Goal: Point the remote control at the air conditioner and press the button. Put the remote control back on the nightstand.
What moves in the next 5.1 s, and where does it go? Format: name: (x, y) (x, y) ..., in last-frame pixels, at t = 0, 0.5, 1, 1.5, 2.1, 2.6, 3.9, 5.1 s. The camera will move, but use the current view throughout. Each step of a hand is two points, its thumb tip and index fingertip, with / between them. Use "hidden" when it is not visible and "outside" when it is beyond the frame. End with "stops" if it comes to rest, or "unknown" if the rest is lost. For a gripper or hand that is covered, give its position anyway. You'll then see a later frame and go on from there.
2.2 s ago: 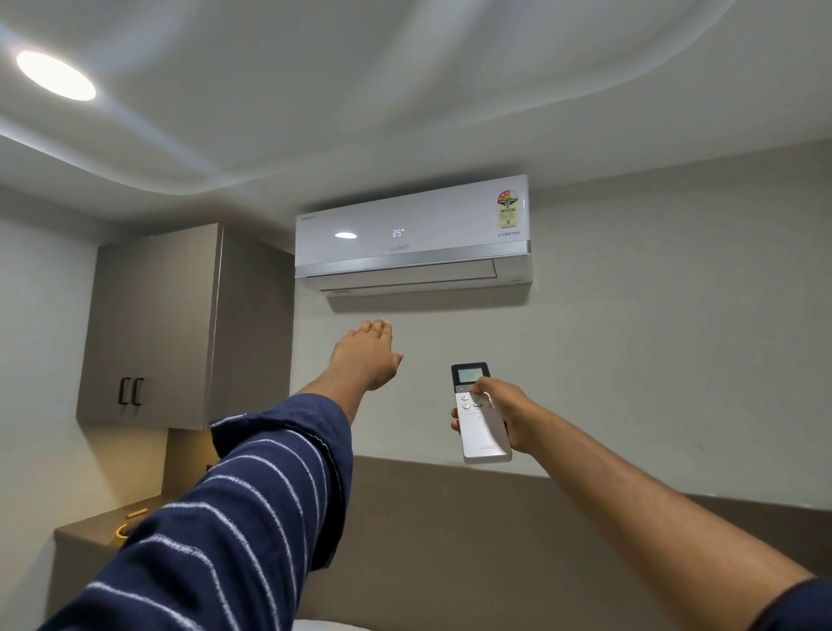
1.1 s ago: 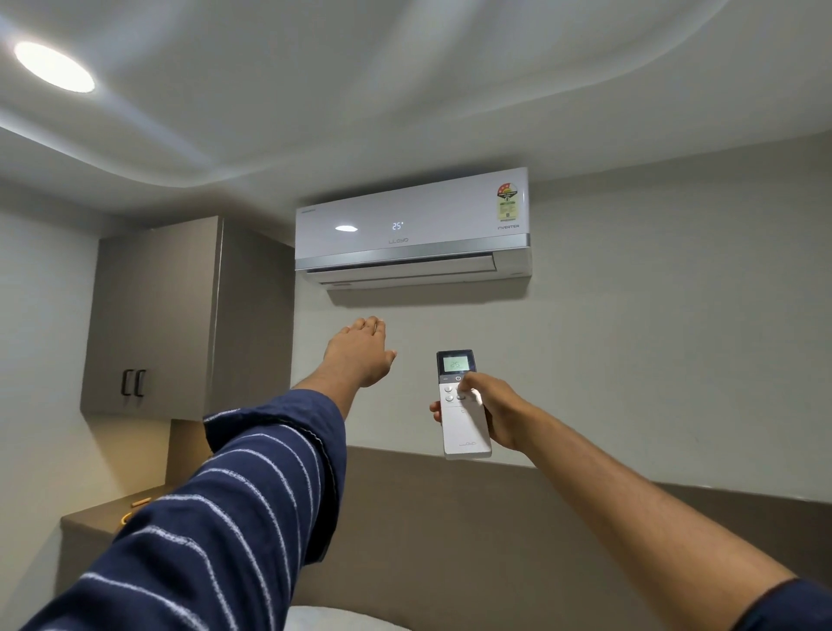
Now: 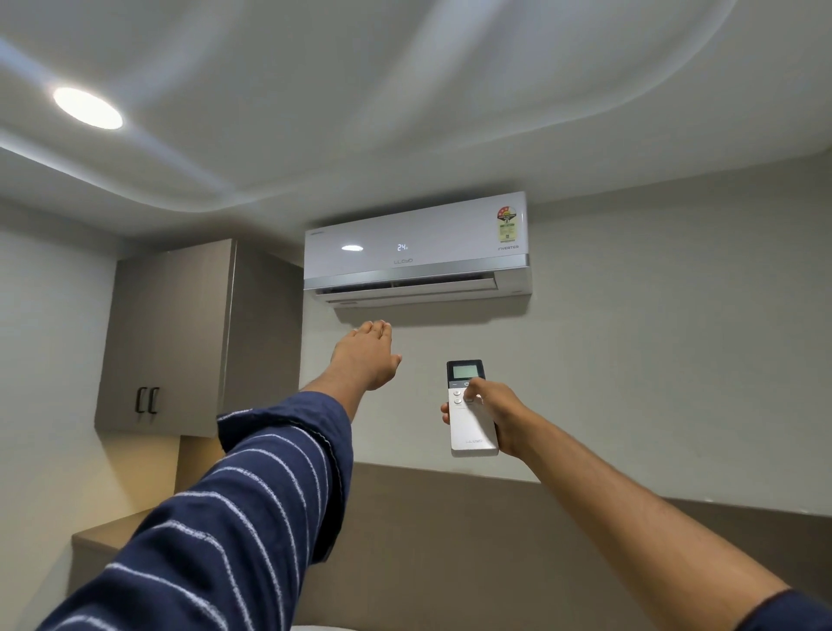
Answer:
white and black remote control: (471, 409) (474, 405) (472, 399) (470, 395) (477, 394) (473, 388) (516, 427) hidden
left hand: (396, 352)/(385, 318) (406, 342)/(395, 306) (404, 345)/(393, 310) (402, 348)/(391, 314) (407, 350)/(396, 317) (402, 352)/(391, 320) (445, 383)/(434, 352) unknown
right hand: (469, 403)/(454, 401) (471, 399)/(455, 400) (468, 394)/(452, 395) (467, 390)/(452, 391) (474, 389)/(460, 390) (469, 383)/(454, 384) (514, 423)/(501, 420) unknown

